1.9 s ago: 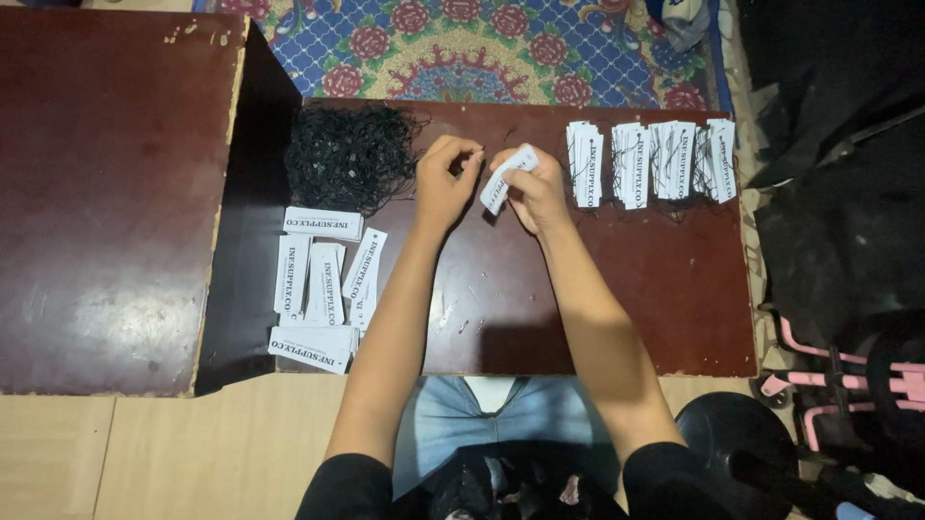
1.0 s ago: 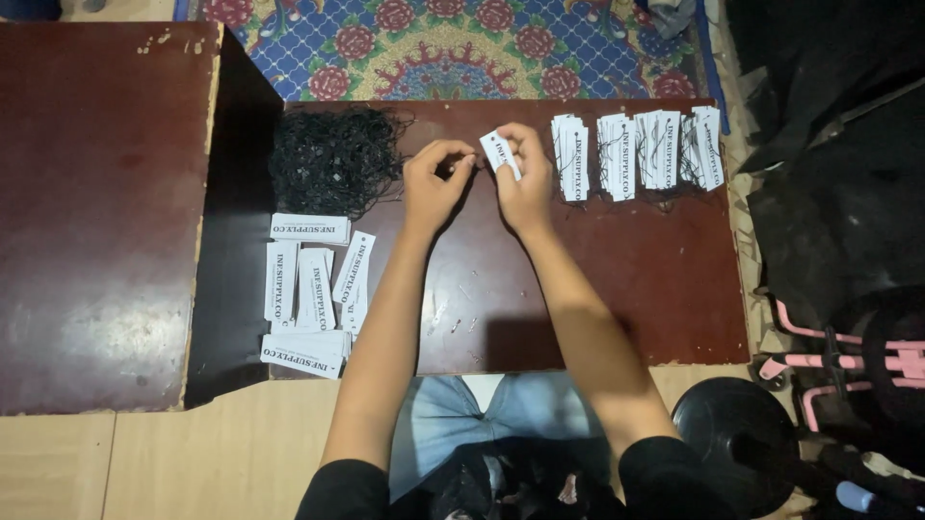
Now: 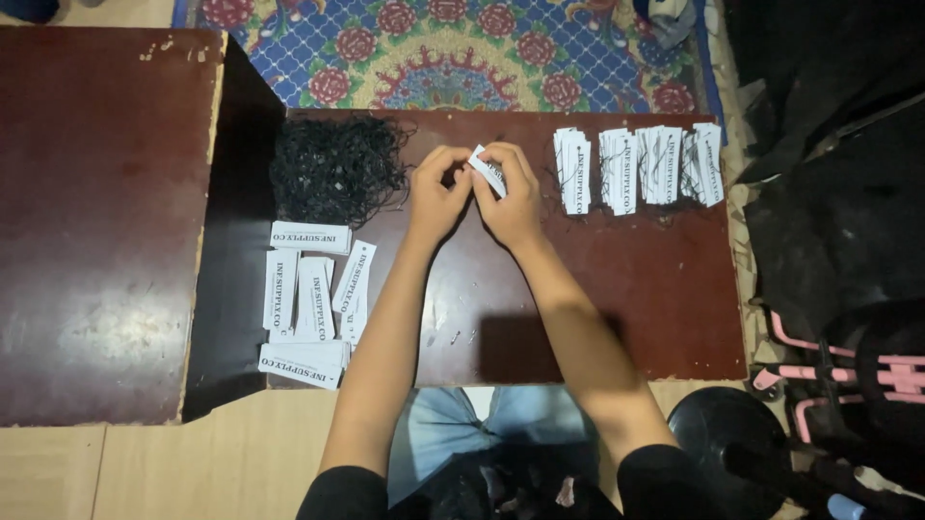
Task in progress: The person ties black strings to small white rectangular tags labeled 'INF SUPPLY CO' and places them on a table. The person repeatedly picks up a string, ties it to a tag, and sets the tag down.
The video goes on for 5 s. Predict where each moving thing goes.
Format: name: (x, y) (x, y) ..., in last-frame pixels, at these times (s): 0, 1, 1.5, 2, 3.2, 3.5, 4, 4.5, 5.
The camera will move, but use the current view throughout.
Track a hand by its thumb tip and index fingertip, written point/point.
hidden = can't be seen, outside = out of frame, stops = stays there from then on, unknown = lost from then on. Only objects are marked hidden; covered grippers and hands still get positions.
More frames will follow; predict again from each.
white INF SUPPLY CO tag: (488, 172) (486, 176) (493, 172) (490, 175) (460, 160) (453, 157) (453, 161) (616, 120) (727, 160)
thin black string: (467, 168) (463, 166) (469, 166) (471, 168) (485, 183) (465, 170) (450, 159) (608, 141) (722, 173)
left hand: (468, 168)/(470, 156) (471, 164)/(469, 154) (474, 166)/(474, 158) (475, 169)/(475, 158) (426, 140)/(430, 145) (426, 140)/(429, 140) (424, 143)/(424, 135) (435, 143)/(437, 134) (438, 144)/(441, 140)
right hand: (475, 171)/(484, 154) (481, 170)/(485, 158) (488, 166)/(491, 154) (483, 167)/(488, 158) (502, 178)/(502, 178) (477, 175)/(479, 170) (456, 188)/(469, 172) (592, 160)/(609, 153) (712, 188)/(728, 180)

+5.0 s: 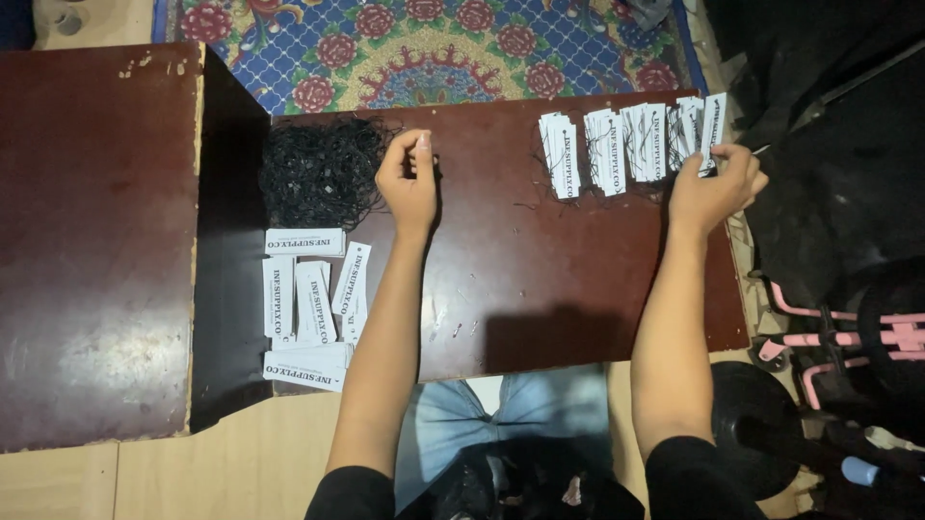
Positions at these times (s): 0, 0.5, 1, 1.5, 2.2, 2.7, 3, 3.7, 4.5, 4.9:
white INF SUPPLY CO tag: (713, 131) (694, 136) stops
thin black string: hidden hidden hidden hidden hidden hidden hidden (403, 185) (465, 156) (459, 162)
left hand: (425, 139)/(428, 136) (426, 139)/(429, 136) (425, 139)/(429, 137) (424, 138)/(428, 137) (423, 139)/(427, 138) (405, 137)/(411, 135) (382, 137)/(389, 134) (338, 150)/(341, 143) (457, 166)/(455, 147) (446, 159)/(446, 154)
right hand: (701, 163)/(716, 154) (676, 158)/(695, 146) (552, 199)/(549, 178) (557, 182)/(564, 163) (594, 171)/(597, 156) (501, 201)/(498, 178) (429, 197)/(430, 170) (414, 196)/(417, 192) (488, 140)/(483, 140) (488, 137)/(484, 135)

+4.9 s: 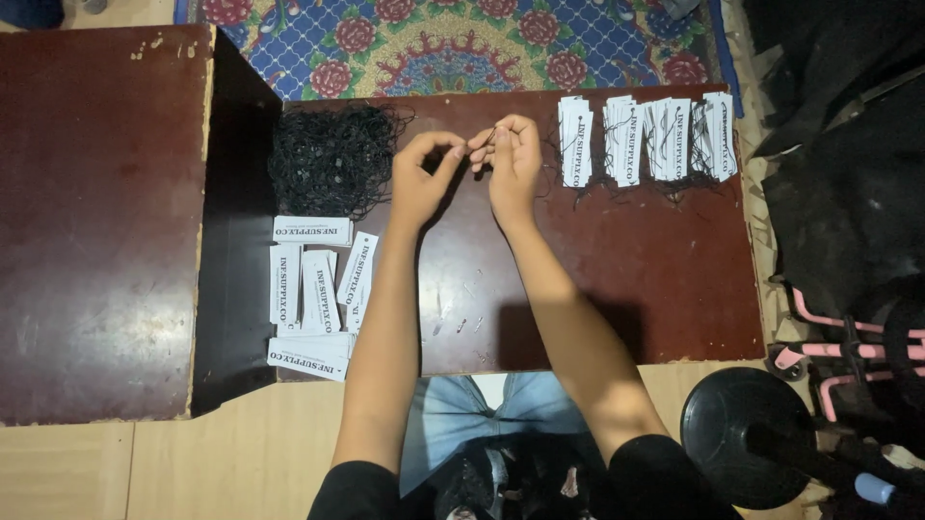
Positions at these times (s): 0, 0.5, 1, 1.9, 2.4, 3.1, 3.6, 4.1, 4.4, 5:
white INF SUPPLY CO tag: (357, 269) (357, 269) (357, 269) (357, 269) (357, 269) (357, 269) (357, 269) (356, 258) (464, 184) (468, 205)
thin black string: (471, 153) (431, 170) (450, 159) (505, 158) (467, 155) (428, 147) (456, 201) (453, 188) (434, 224) (440, 214)
left hand: (458, 150)/(459, 145) (363, 127)/(361, 118) (435, 138)/(434, 130) (425, 136)/(420, 133) (460, 151)/(467, 151) (421, 128)/(427, 128) (484, 159)/(481, 156) (476, 151)/(473, 146) (463, 152)/(454, 144) (453, 140)/(452, 133)
right hand: (503, 128)/(498, 126) (478, 138)/(473, 135) (471, 148)/(462, 145) (528, 123)/(516, 128) (463, 165)/(462, 159) (418, 208)/(426, 211) (363, 274)/(377, 234) (361, 255)/(367, 243) (462, 157)/(456, 141) (469, 200)/(461, 200)

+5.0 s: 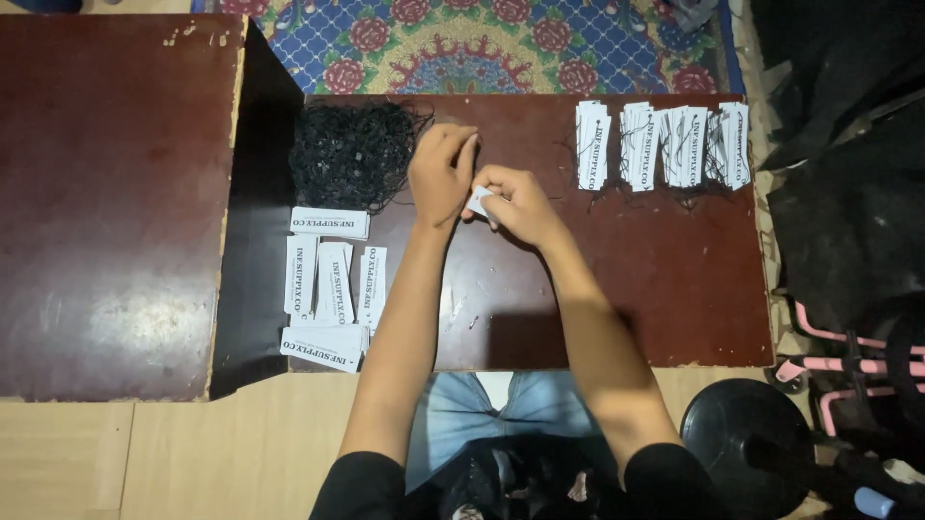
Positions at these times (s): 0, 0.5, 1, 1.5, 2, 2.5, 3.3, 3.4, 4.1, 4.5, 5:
white INF SUPPLY CO tag: (484, 204) (515, 162) (517, 162) (516, 162) (513, 162) (512, 163) (511, 163) (509, 160) (471, 138) (478, 155) (479, 148)
thin black string: (457, 211) (490, 181) (494, 182) (490, 184) (492, 181) (493, 180) (493, 180) (494, 178) (480, 165) (480, 159) (503, 183)
left hand: (474, 138)/(472, 131) (484, 148)/(488, 135) (490, 150)/(489, 145) (481, 149)/(483, 158) (485, 149)/(488, 137) (489, 154)/(493, 145) (489, 155)/(492, 145) (491, 157)/(494, 147) (449, 130)/(452, 131) (461, 131)/(462, 129) (454, 128)/(455, 127)
right hand: (485, 199)/(477, 199) (516, 156)/(523, 137) (519, 155)/(524, 141) (505, 164)/(514, 140) (503, 164)/(512, 139) (498, 164)/(508, 138) (498, 161)/(502, 143) (504, 153)/(504, 143) (499, 163)/(495, 162) (492, 160)/(496, 155) (535, 143)/(536, 139)

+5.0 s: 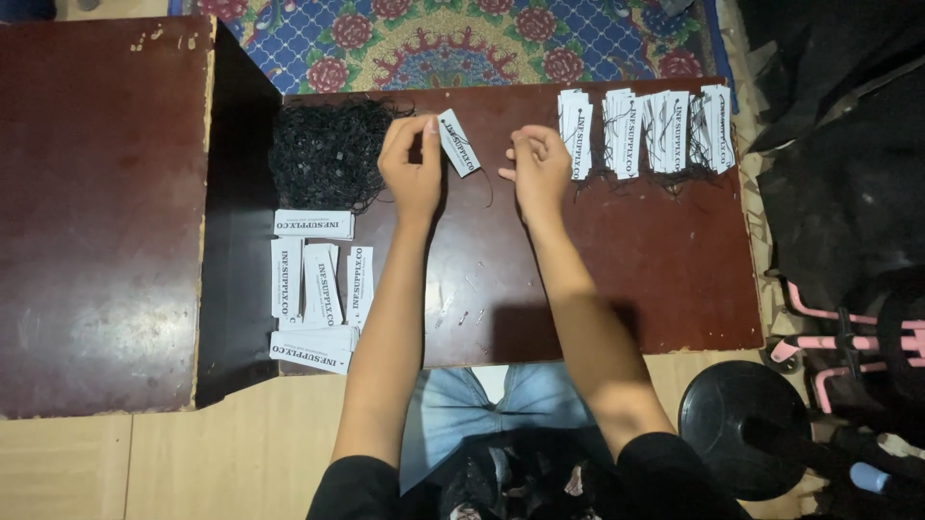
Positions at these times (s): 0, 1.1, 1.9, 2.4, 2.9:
white INF SUPPLY CO tag: (458, 142) (470, 156) (521, 134) stops
thin black string: (486, 176) (466, 150) (520, 138) (521, 128) (521, 128)
left hand: (432, 122)/(433, 121) (454, 133)/(454, 131) (417, 123)/(421, 122) (409, 129)/(403, 115) (413, 139)/(407, 134)
right hand: (517, 135)/(518, 130) (459, 176)/(471, 154) (506, 141)/(524, 129) (470, 160)/(478, 150) (469, 163)/(475, 150)

